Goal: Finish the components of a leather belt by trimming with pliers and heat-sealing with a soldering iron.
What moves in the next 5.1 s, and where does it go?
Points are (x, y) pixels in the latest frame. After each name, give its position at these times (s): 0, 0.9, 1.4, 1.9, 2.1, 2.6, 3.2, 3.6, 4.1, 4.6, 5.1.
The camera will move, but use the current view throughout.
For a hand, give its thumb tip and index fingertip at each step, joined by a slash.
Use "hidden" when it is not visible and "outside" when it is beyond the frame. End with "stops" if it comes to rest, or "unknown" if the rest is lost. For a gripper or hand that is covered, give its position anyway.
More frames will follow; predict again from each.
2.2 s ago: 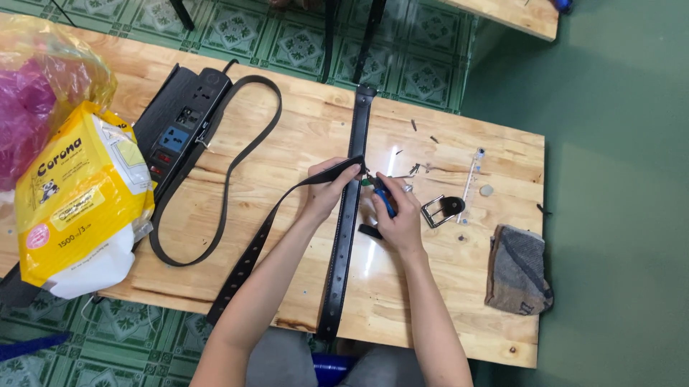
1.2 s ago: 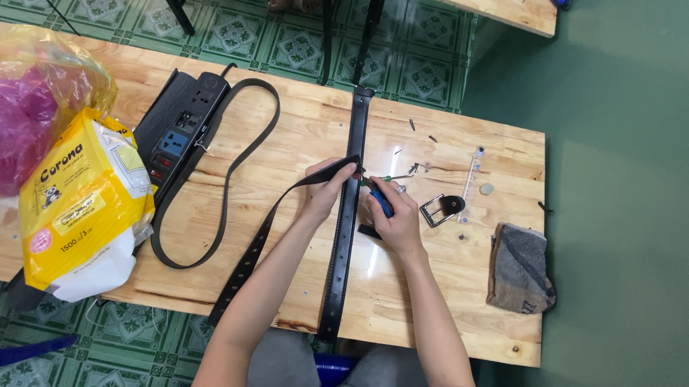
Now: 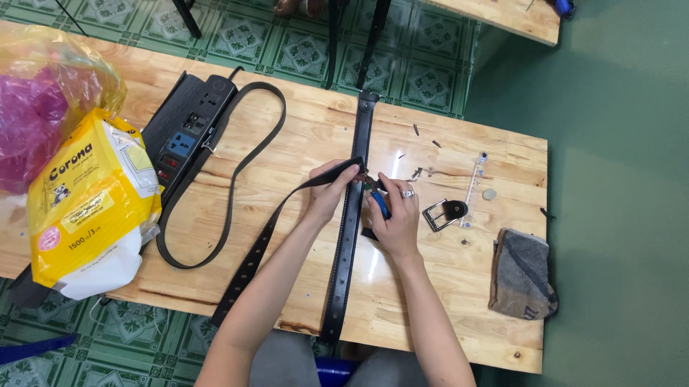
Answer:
right hand: (370, 196)/(380, 175) (370, 195)/(380, 177) (359, 203)/(365, 186) (371, 197)/(377, 180) (369, 195)/(380, 175) (373, 193)/(386, 174) stops

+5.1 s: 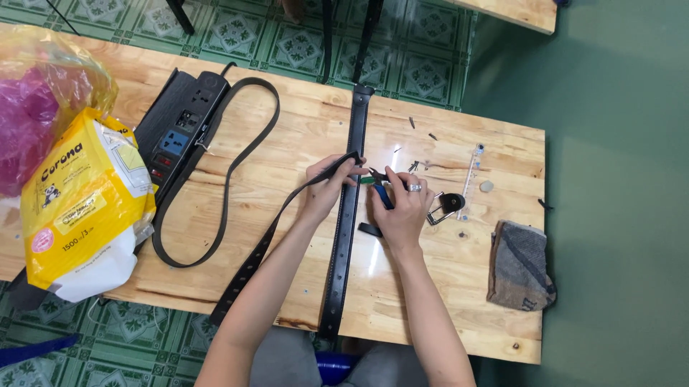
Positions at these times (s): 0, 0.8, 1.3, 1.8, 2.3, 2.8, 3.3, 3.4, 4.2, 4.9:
left hand: (355, 158)/(360, 157) (353, 158)/(358, 154) (348, 154)/(354, 151) (345, 152)/(354, 150) (343, 150)/(351, 147) (342, 151)/(351, 149) (345, 151)/(354, 151) (345, 152)/(355, 151) (349, 153)/(355, 150) (342, 150)/(352, 148)

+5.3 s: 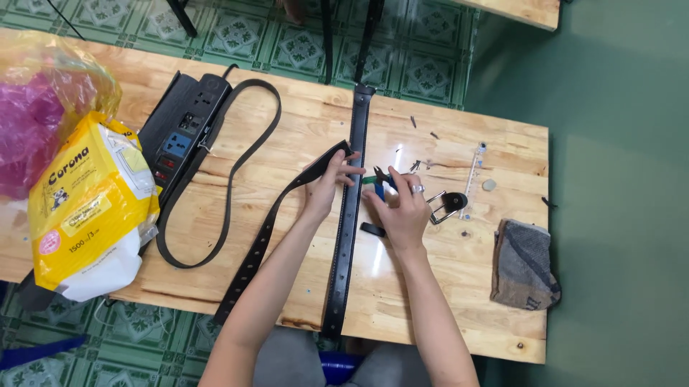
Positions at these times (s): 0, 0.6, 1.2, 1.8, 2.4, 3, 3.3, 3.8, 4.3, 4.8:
black perforated leather strap without buckle: (272, 212) (272, 212) (269, 210) (272, 213) (274, 215) (275, 216) (278, 216) (278, 215) (280, 229) (276, 224)
blue-handled cutting pliers: (385, 185) (390, 187) (389, 186) (391, 188) (417, 174) (403, 182) (399, 183) (410, 183) (399, 185) (414, 185)
left hand: (343, 152)/(354, 152) (341, 151)/(356, 154) (337, 150)/(350, 151) (344, 152)/(351, 152) (343, 154)/(358, 148) (346, 155)/(359, 150) (349, 157)/(360, 152) (348, 155)/(360, 151) (363, 167)/(369, 160) (355, 160)/(364, 160)
right hand: (370, 189)/(390, 172) (383, 188)/(384, 185) (381, 187)/(382, 184) (385, 187)/(387, 183) (404, 183)/(398, 175) (367, 189)/(375, 180) (371, 187)/(372, 183) (379, 185)/(381, 183) (377, 189)/(379, 189) (391, 186)/(391, 186)

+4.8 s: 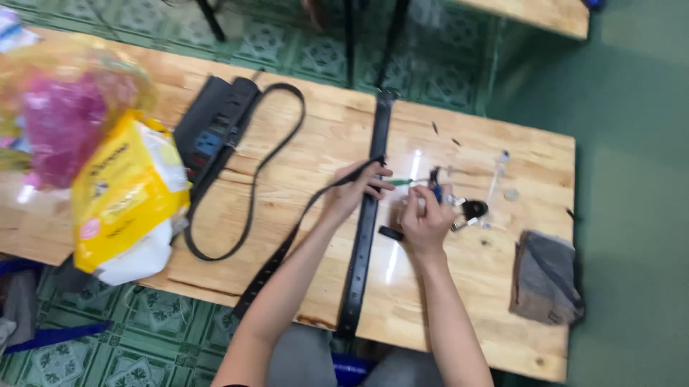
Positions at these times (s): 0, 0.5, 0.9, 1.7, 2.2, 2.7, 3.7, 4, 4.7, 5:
black perforated leather strap without buckle: (298, 223) (296, 223) (286, 210) (289, 214) (291, 215) (289, 216) (296, 219) stops
blue-handled cutting pliers: (436, 189) (433, 190) (434, 188) (429, 192) (416, 202) (399, 197) stops
left hand: (377, 163)/(386, 164) (375, 158)/(383, 155) (359, 152)/(370, 155) (369, 159)/(371, 161) (376, 163)/(375, 169) (381, 171)/(382, 173) (388, 174)/(387, 179) stops
right hand: (413, 190)/(412, 190) (410, 188)/(412, 192) (404, 188)/(409, 192) (402, 193)/(437, 205) (408, 202)/(423, 192) (391, 195)/(392, 180) stops

